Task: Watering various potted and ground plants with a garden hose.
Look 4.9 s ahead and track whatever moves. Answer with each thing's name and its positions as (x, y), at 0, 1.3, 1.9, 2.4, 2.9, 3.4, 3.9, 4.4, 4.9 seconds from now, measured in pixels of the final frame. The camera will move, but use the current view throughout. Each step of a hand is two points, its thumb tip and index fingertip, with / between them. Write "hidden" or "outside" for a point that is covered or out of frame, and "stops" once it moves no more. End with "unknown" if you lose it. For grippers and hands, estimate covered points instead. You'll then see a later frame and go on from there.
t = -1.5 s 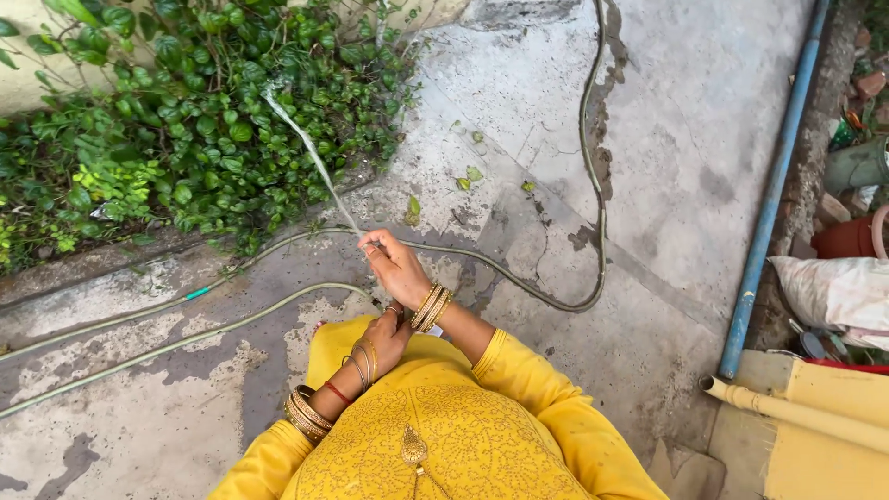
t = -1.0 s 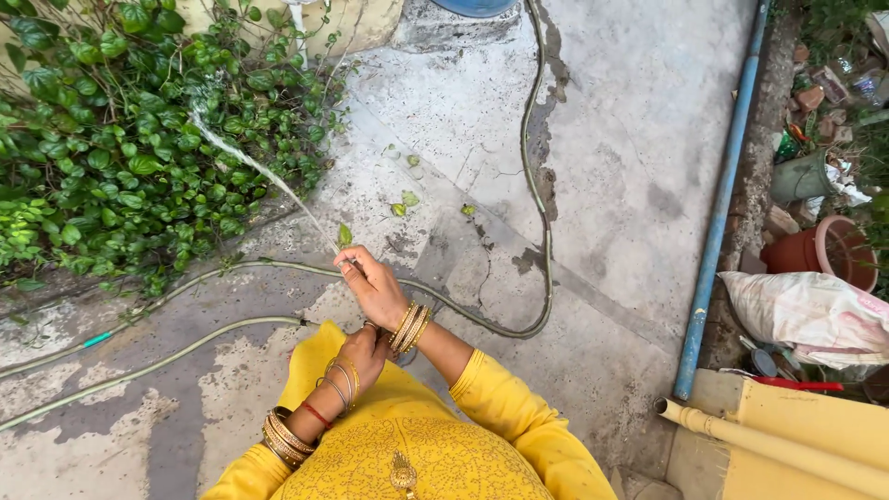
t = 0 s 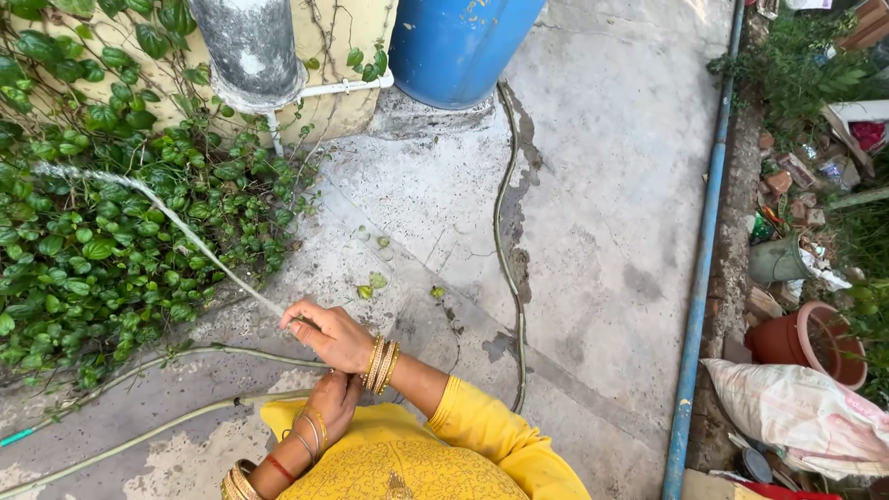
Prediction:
green garden hose: (333, 368) (377, 411) (361, 420) (344, 416) (332, 422) (314, 429) (300, 437) (290, 438) (286, 441)
left hand: (358, 378)/(354, 378) (386, 421)/(378, 420) (368, 426)/(363, 425) (353, 422)/(350, 418) (341, 426)/(337, 419) (326, 433)/(322, 427) (311, 438)/(307, 430) (302, 441)/(299, 434) (295, 445)/(295, 439)
right hand: (292, 331)/(285, 327) (329, 359)/(322, 360) (320, 359)/(315, 358) (309, 347)/(301, 346) (295, 351)/(287, 350) (272, 361)/(263, 359) (255, 366)/(245, 363) (238, 371)/(229, 369) (233, 378)/(226, 377)

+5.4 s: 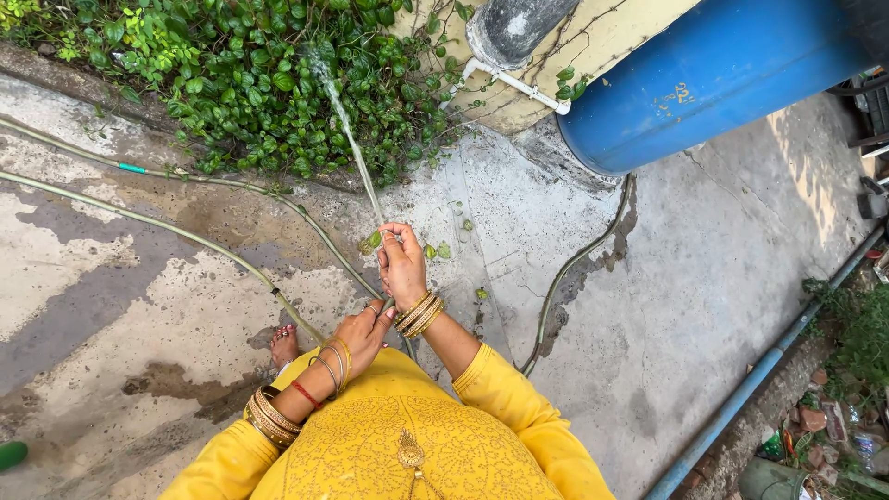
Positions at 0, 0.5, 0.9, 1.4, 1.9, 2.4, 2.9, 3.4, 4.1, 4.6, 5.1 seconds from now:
green garden hose: (388, 306) (387, 307) (386, 308) (389, 312) (401, 324) (404, 321) (413, 291) (380, 270) (370, 208) (353, 176) (327, 94)
left hand: (391, 311)/(384, 315) (390, 315)/(384, 316) (389, 316)/(382, 316) (391, 319)/(383, 320) (404, 332)/(394, 334) (406, 329)/(398, 329) (414, 299)/(406, 297) (382, 279)/(376, 277) (368, 215)/(364, 216) (352, 183)/(349, 185) (329, 110)/(331, 109)
right hand: (386, 235)/(381, 233) (385, 238)/(379, 234) (385, 238)/(379, 235) (388, 243)/(382, 239) (408, 259)/(403, 257) (413, 255)/(408, 252) (432, 219)/(426, 214) (407, 203)/(402, 198) (397, 147)/(395, 142) (382, 116)/(378, 112) (364, 23)/(362, 17)

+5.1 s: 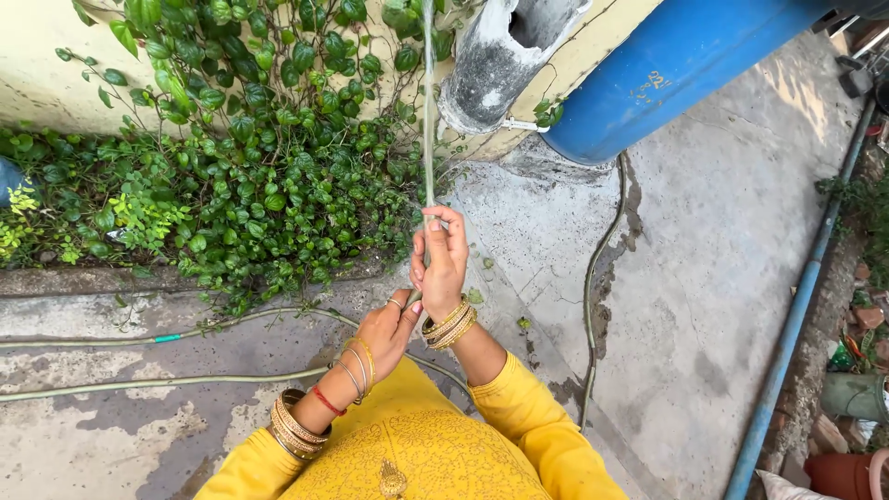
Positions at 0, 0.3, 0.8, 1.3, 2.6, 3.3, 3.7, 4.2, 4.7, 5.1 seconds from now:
green garden hose: (414, 297) (404, 276) (446, 216) (440, 172) (458, 132) (480, 152) (479, 148) (502, 145) (500, 156) (495, 158)
left hand: (418, 307)/(412, 298) (409, 285)/(404, 273) (449, 235)/(444, 196) (419, 237)/(413, 235) (425, 211)/(436, 218) (443, 231)/(451, 239) (443, 223)/(454, 230) (455, 225)/(467, 231) (456, 235)/(466, 242) (454, 238)/(463, 246)
right hand: (432, 223)/(425, 215) (422, 195)/(413, 187) (512, 51)/(493, 28) outside outside outside outside outside outside outside

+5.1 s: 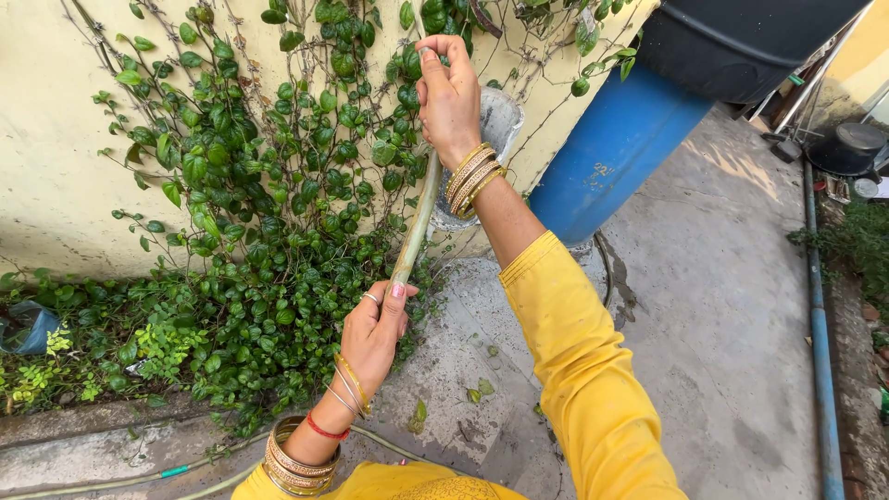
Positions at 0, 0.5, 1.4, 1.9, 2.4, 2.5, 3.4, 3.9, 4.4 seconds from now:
green garden hose: (420, 225) (429, 233) (465, 259) (477, 274) (477, 277) (476, 279) (493, 267) (503, 278) (481, 249)
left hand: (400, 289)/(414, 297) (410, 295)/(424, 305) (443, 316)/(452, 327) (452, 330)/(459, 341) (451, 332)/(460, 340) (451, 335)/(458, 342) (460, 332)/(466, 341) (471, 339)/(477, 349) (450, 319)/(462, 323)
right hand: (427, 52)/(419, 54) (402, 75)/(397, 80) (488, 117)/(482, 116) (485, 145)/(481, 145) (478, 151)/(473, 152) (472, 161)/(467, 162) (524, 127)/(517, 120) (554, 152)/(546, 148) (534, 71)/(524, 59)

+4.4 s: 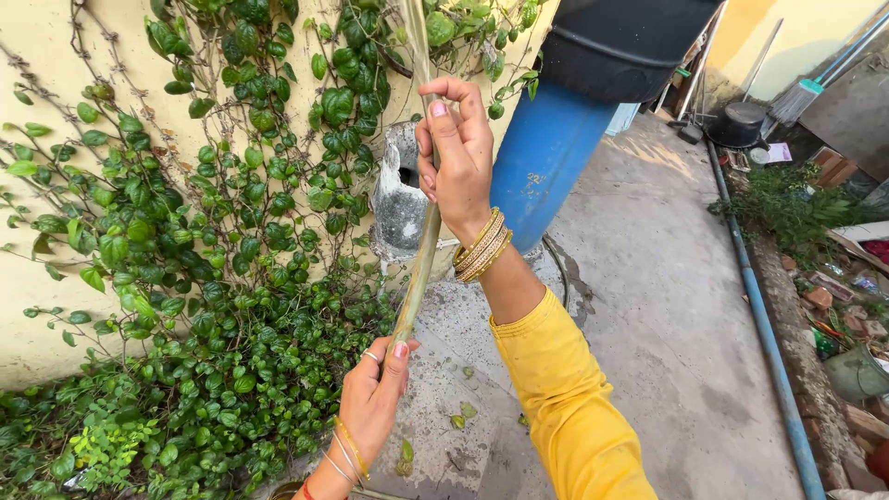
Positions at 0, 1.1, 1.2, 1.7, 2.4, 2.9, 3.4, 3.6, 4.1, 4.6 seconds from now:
green garden hose: (420, 275) (299, 288) (300, 288) (285, 310) (242, 342) (147, 395) (130, 407) (124, 409) (148, 398) (70, 424)
left hand: (402, 349)/(416, 350) (317, 362)/(339, 354) (315, 362)/(338, 355) (304, 383)/(329, 374) (264, 420)/(291, 405) (202, 470)/(236, 444) (182, 485)/(218, 455) (179, 487)/(215, 456) (184, 486)/(220, 458) (143, 494)/(184, 458)
right hand: (436, 105)/(425, 95) (207, 73)/(192, 67) (207, 73)/(193, 67) (105, 117)/(87, 117) outside outside outside outside outside outside

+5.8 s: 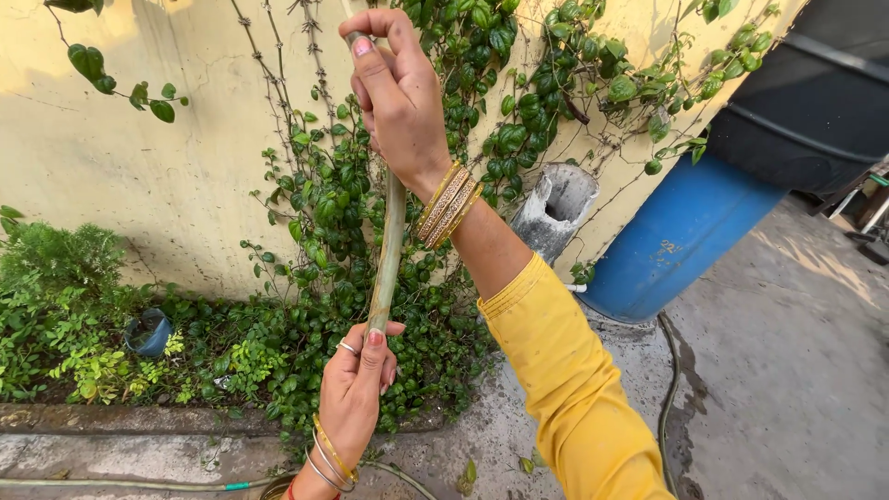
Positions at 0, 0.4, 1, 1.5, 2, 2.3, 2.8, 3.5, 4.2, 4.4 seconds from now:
green garden hose: (390, 253) (415, 255) (442, 294) (450, 305) (469, 300) (478, 307) (478, 339) (459, 409) (489, 384) (494, 387)
left hand: (377, 333)/(402, 331) (392, 338)/(416, 337) (414, 369)/(433, 373) (423, 380)/(443, 384) (436, 375)/(455, 379) (446, 383)/(464, 387) (440, 406)/(456, 416) (423, 466)/(433, 480) (451, 443)/(461, 453) (456, 447)/(466, 455)
right hand: (365, 43)/(349, 31) (440, 58)/(427, 51) (462, 139)/(454, 132) (454, 144)/(443, 134) (519, 148)/(510, 141) (505, 155)/(496, 148) (512, 213)/(505, 209) (485, 304)/(482, 303) (546, 275)/(541, 269) (544, 273)/(540, 267)

